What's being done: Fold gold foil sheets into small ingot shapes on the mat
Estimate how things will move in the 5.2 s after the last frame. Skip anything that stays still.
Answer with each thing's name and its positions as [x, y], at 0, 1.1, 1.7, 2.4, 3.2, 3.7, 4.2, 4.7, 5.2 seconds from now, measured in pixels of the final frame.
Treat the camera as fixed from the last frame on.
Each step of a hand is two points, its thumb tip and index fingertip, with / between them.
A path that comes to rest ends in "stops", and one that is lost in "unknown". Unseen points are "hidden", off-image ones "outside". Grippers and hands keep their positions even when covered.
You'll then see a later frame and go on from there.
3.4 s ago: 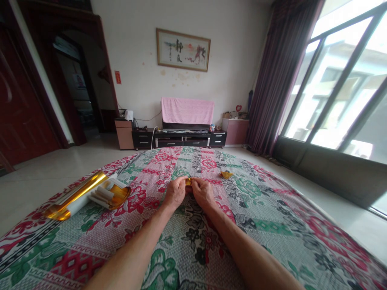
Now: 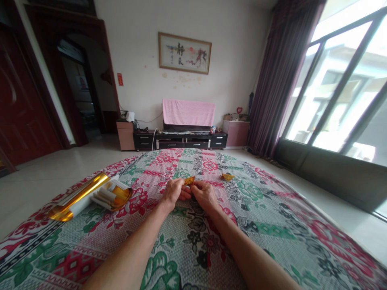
folded gold foil ingot: [189, 181] [191, 181] [191, 182] [192, 182] [196, 181] [230, 179] stops
left hand: [186, 181]/[190, 183] [186, 179]/[186, 181] [186, 181]/[187, 184] [187, 183]/[188, 185] [186, 177]/[188, 183] [192, 186]/[192, 188] [213, 187]/[219, 185] [225, 188]/[229, 184] [225, 190]/[230, 184]
right hand: [193, 186]/[190, 190] [195, 183]/[191, 183] [203, 184]/[197, 177] [203, 186]/[199, 176] [206, 186]/[201, 184] [240, 181]/[233, 181] [237, 182]/[231, 181] [238, 182]/[231, 181] [238, 181]/[233, 179]

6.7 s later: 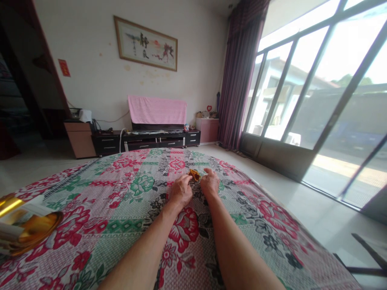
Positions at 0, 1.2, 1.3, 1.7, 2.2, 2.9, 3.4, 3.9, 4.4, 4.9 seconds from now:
left hand: [187, 185]/[193, 177] [188, 186]/[193, 173] [188, 186]/[193, 174] [187, 186]/[194, 178] [186, 185]/[192, 175] [191, 183]/[190, 178] [188, 180]/[190, 170] [187, 183]/[192, 170] [187, 183]/[193, 169] [187, 182]/[194, 173]
right hand: [207, 176]/[204, 170] [196, 177]/[191, 170] [196, 177]/[191, 170] [197, 179]/[191, 169] [207, 176]/[206, 168] [200, 166]/[195, 171] [207, 168]/[203, 170] [206, 169]/[202, 173] stops

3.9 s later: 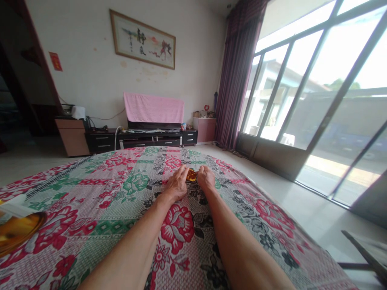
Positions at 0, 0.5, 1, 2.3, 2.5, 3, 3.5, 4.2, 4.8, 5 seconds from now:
folded gold foil ingot: [191, 174] [192, 174] [191, 175] [186, 173] [185, 172] stops
left hand: [183, 182]/[189, 168] [183, 181]/[189, 168] [182, 181]/[190, 172] [181, 180]/[186, 177] [180, 179]/[184, 176] [180, 177]/[182, 177] [180, 179]/[182, 178] [181, 179]/[182, 179] [177, 172]/[180, 176] [177, 169]/[180, 173]
right hand: [202, 167]/[199, 171] [202, 167]/[199, 172] [200, 169]/[197, 173] [192, 170]/[190, 176] [191, 170]/[187, 175] [195, 174]/[190, 177] [194, 174]/[189, 174] [193, 175]/[189, 174] [190, 171]/[188, 167] [190, 170]/[188, 169]

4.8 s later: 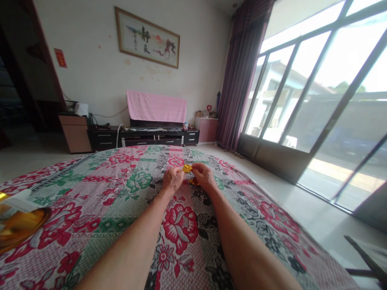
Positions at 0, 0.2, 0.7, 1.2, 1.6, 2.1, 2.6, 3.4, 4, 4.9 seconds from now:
left hand: [181, 171]/[183, 175] [181, 169]/[183, 173] [181, 173]/[188, 166] [183, 174]/[188, 174] [180, 180]/[187, 174] [182, 176]/[186, 176] [182, 171]/[186, 170] [180, 172]/[184, 168] [180, 172]/[185, 168] [191, 182]/[191, 182]
right hand: [194, 170]/[192, 167] [194, 169]/[191, 168] [198, 170]/[193, 169] [200, 170]/[197, 167] [200, 173]/[195, 167] [197, 173]/[193, 169] [195, 170]/[192, 169] [197, 169]/[194, 167] [196, 169]/[194, 166] [203, 171]/[198, 170]

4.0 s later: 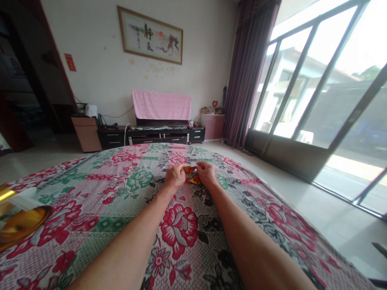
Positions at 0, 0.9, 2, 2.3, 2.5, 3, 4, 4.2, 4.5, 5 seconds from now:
folded gold foil ingot: [193, 180] [196, 179] [190, 172] stops
left hand: [182, 170]/[187, 166] [193, 181]/[193, 181] [184, 171]/[188, 170] [183, 170]/[188, 167] [183, 171]/[188, 168] [183, 171]/[188, 168] [175, 173]/[178, 172] [176, 178]/[180, 177] [167, 187]/[170, 191] [93, 193]/[104, 189]
right hand: [199, 167]/[196, 164] [205, 169]/[200, 168] [199, 169]/[194, 167] [199, 169]/[194, 169] [199, 169]/[194, 168] [198, 169]/[194, 168] [203, 170]/[200, 172] [202, 174]/[199, 176] [201, 185]/[198, 187] [131, 206]/[126, 207]

